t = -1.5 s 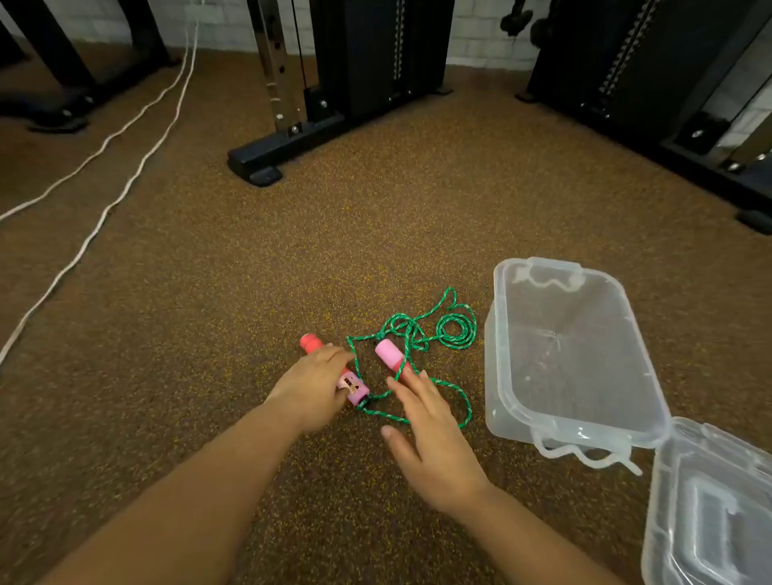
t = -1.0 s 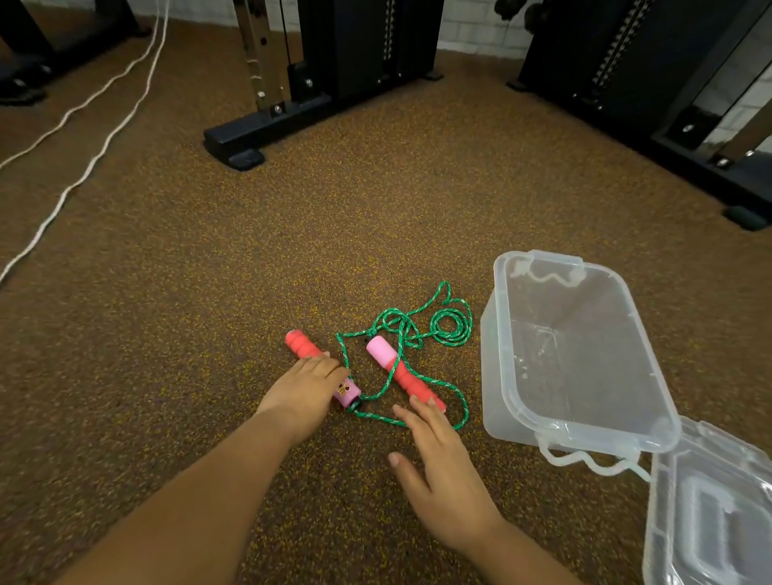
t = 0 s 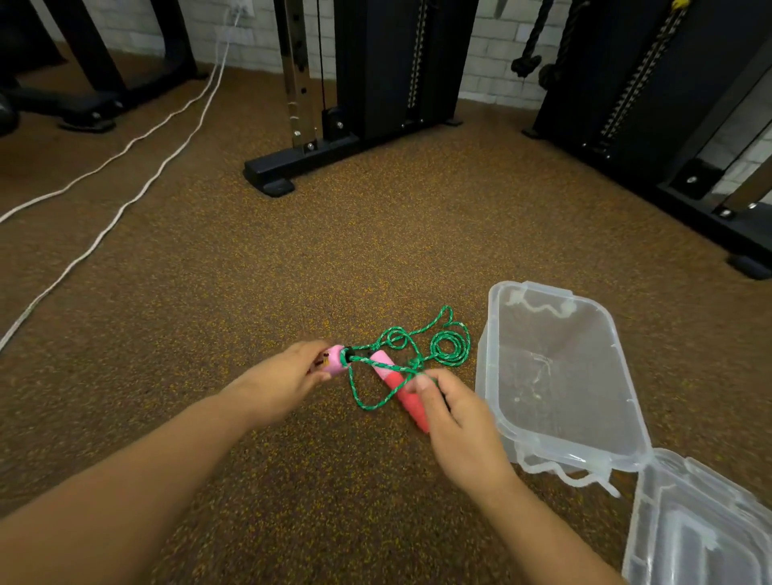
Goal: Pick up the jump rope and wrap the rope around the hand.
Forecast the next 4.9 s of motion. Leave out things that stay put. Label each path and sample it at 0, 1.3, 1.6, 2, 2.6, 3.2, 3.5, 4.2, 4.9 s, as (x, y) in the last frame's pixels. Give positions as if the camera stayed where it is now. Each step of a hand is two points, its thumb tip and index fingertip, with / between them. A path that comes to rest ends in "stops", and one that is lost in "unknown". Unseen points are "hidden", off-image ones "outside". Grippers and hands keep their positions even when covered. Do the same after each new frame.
green jump rope with pink and red handles: (388, 359) (373, 383) (383, 382) (372, 373) (356, 372) (369, 396) (369, 366) (366, 370) (371, 374)
left hand: (329, 372)/(335, 342) (372, 286)/(433, 407) (420, 305)/(462, 410) (392, 300)/(433, 321) (361, 272)/(411, 363) (436, 363)/(456, 424) (383, 283)/(427, 314) (383, 269)/(418, 377) (401, 301)/(436, 345)
right hand: (418, 378)/(404, 393) (409, 316)/(400, 328) (412, 320)/(414, 340) (403, 396)/(395, 425) (385, 351)/(377, 377) (411, 316)/(409, 347) (410, 384)/(402, 414) (417, 323)/(403, 339) (415, 365)/(404, 389)

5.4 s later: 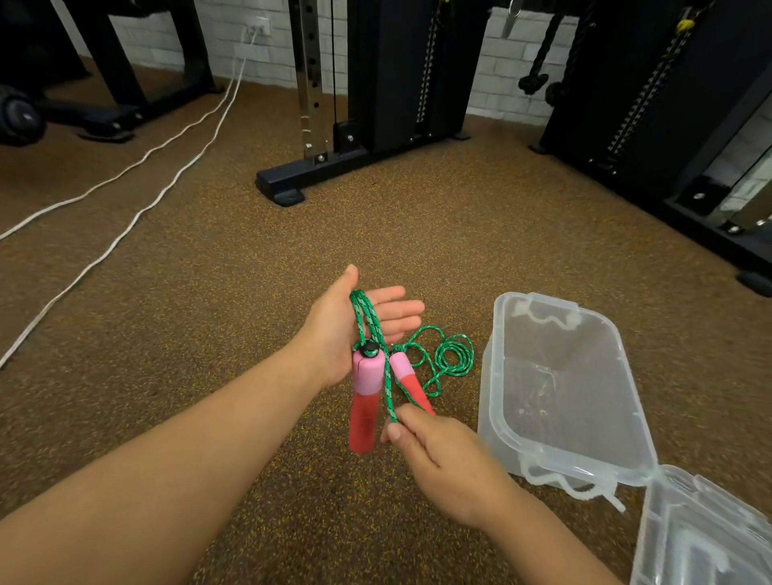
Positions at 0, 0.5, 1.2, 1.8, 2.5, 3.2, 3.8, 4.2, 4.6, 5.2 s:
green jump rope with pink and red handles: (386, 357) (374, 368) (386, 383) (387, 352) (389, 388) (380, 347) (387, 388) (384, 402) (376, 352) (384, 368)
left hand: (356, 268)/(411, 296) (387, 286)/(406, 373) (431, 332)/(462, 366) (364, 258)/(423, 306) (419, 303)/(439, 432) (370, 269)/(407, 281) (418, 299)/(436, 421) (439, 358)/(454, 405) (370, 260)/(408, 271) (402, 279)/(417, 360)
right hand: (386, 428)/(391, 442) (415, 341)/(402, 359) (410, 370)/(402, 396) (383, 419)/(391, 440) (437, 310)/(428, 345) (393, 406)/(390, 433) (429, 343)/(436, 365) (431, 337)/(421, 370) (398, 411)/(394, 433) (410, 377)/(407, 388)

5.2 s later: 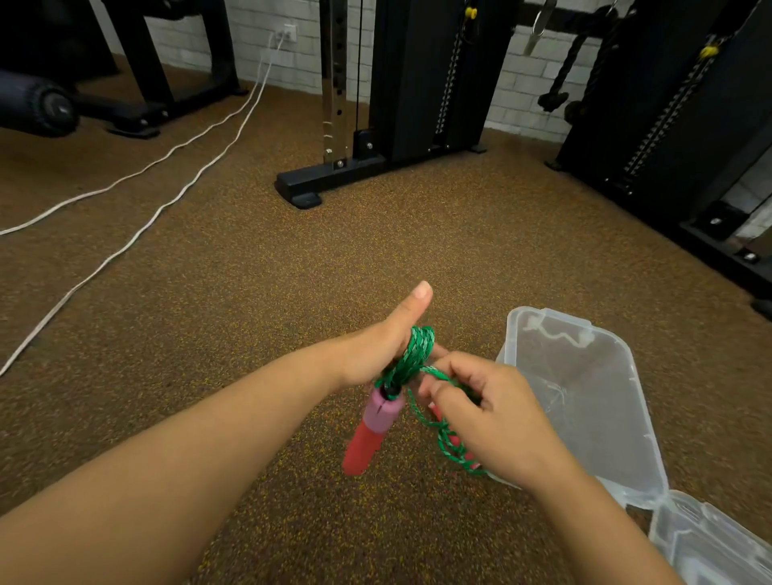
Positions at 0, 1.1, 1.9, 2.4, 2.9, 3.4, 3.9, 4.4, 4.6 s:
green jump rope with pink and red handles: (403, 374) (396, 350) (382, 363) (379, 376) (360, 331) (376, 359) (378, 341) (391, 394) (389, 376)
left hand: (426, 288)/(433, 368) (420, 292)/(440, 289) (437, 349)/(424, 379) (442, 361)/(432, 399) (383, 261)/(402, 288) (420, 301)/(427, 339) (380, 258)/(419, 314) (448, 361)/(452, 415) (447, 354)/(448, 392)
right hand: (430, 384)/(426, 395) (408, 404)/(414, 428) (459, 348)/(441, 372) (452, 337)/(441, 358) (427, 411)/(413, 413) (412, 359)/(398, 340) (380, 408)/(385, 424) (448, 321)/(442, 349) (450, 330)/(437, 366)

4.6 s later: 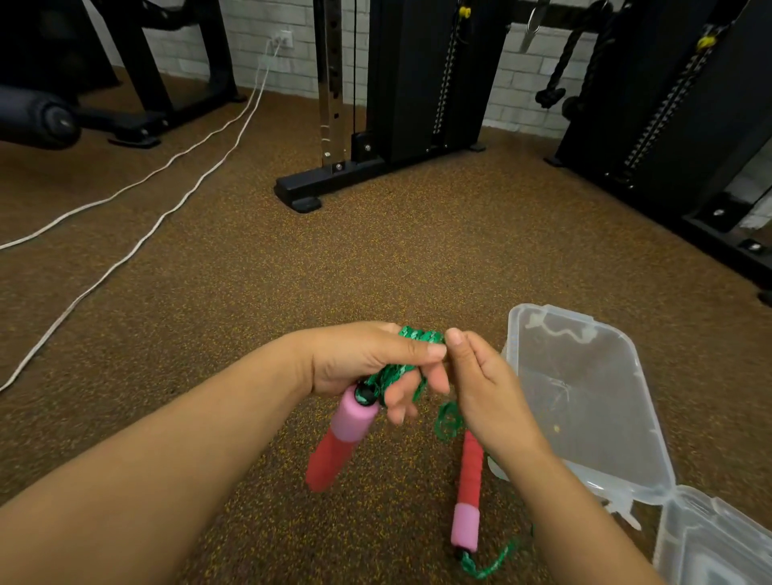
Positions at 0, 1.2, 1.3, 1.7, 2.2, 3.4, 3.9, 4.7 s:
green jump rope with pink and red handles: (388, 376) (394, 373) (390, 381) (396, 373) (384, 342) (377, 333) (385, 337) (389, 354)
left hand: (445, 353)/(447, 390) (428, 353)/(421, 370) (435, 363)/(415, 397) (435, 365)/(422, 389) (416, 313)/(408, 336) (398, 286)/(416, 305) (385, 264)/(427, 317) (428, 305)/(409, 340)
right hand: (448, 329)/(437, 366) (427, 385)/(426, 389) (442, 372)/(441, 375) (478, 338)/(441, 337) (476, 364)/(471, 361) (406, 403)/(392, 414) (377, 392)/(389, 406) (455, 340)/(409, 343)

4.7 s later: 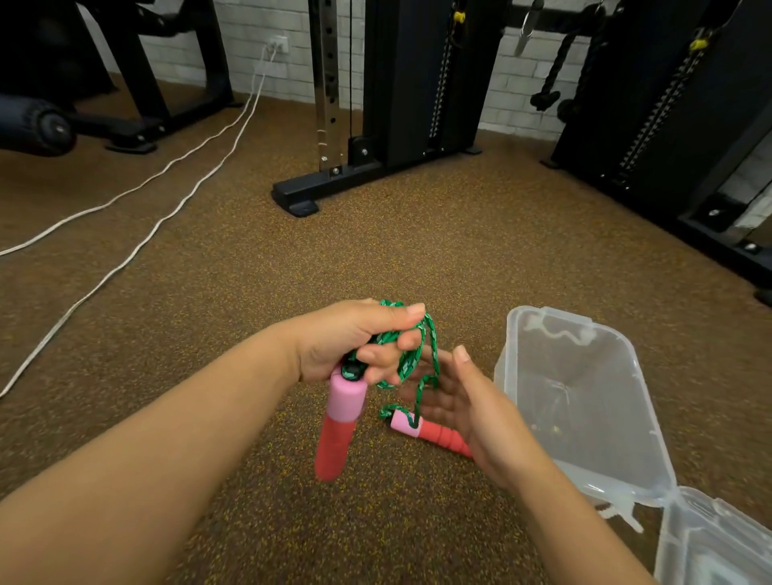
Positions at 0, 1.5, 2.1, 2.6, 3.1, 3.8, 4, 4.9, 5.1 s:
green jump rope with pink and red handles: (388, 359) (371, 324) (394, 351) (391, 329) (382, 299) (417, 364) (417, 368) (433, 358) (423, 352)
left hand: (426, 309)/(408, 345) (387, 255)/(408, 276) (406, 265)/(431, 379) (415, 245)/(413, 290) (399, 262)/(415, 253) (459, 379)/(421, 390) (429, 406)/(404, 394) (437, 345)/(444, 336) (423, 324)/(425, 329)
right hand: (455, 344)/(408, 347) (409, 392)/(391, 412) (444, 310)/(428, 337) (452, 327)/(437, 353) (411, 376)/(414, 390) (433, 380)/(443, 311) (416, 431)/(390, 390) (426, 375)/(431, 355) (407, 397)/(448, 345)

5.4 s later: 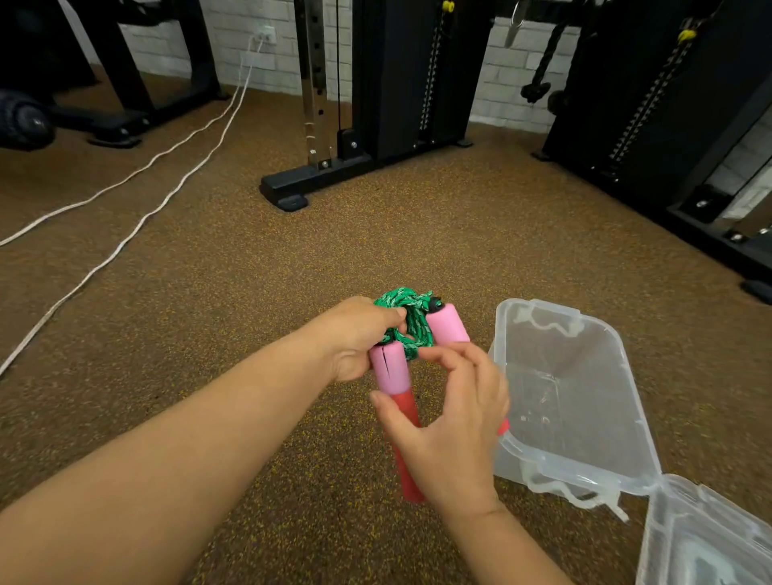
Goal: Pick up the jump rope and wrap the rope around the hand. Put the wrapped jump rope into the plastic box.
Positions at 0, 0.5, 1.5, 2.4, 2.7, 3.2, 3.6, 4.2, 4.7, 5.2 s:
green jump rope with pink and red handles: (410, 335) (419, 338) (572, 317) (552, 369) (537, 385) (528, 391) (527, 390) (529, 388) stops
left hand: (405, 316)/(405, 324) (409, 318)/(407, 319) (587, 289)/(601, 291) (568, 346)/(574, 351) (543, 369)/(553, 372) (532, 369)/(527, 367) (542, 374)/(518, 370) (547, 372)/(532, 365) (719, 425)/(723, 390) outside
right hand: (375, 393)/(422, 352) (393, 384)/(400, 367) (669, 328)/(685, 318) (574, 390)/(586, 368) (555, 411)/(589, 376) (544, 432)/(559, 385) (538, 430)/(553, 386) (558, 399)/(556, 368) outside/(771, 464) outside

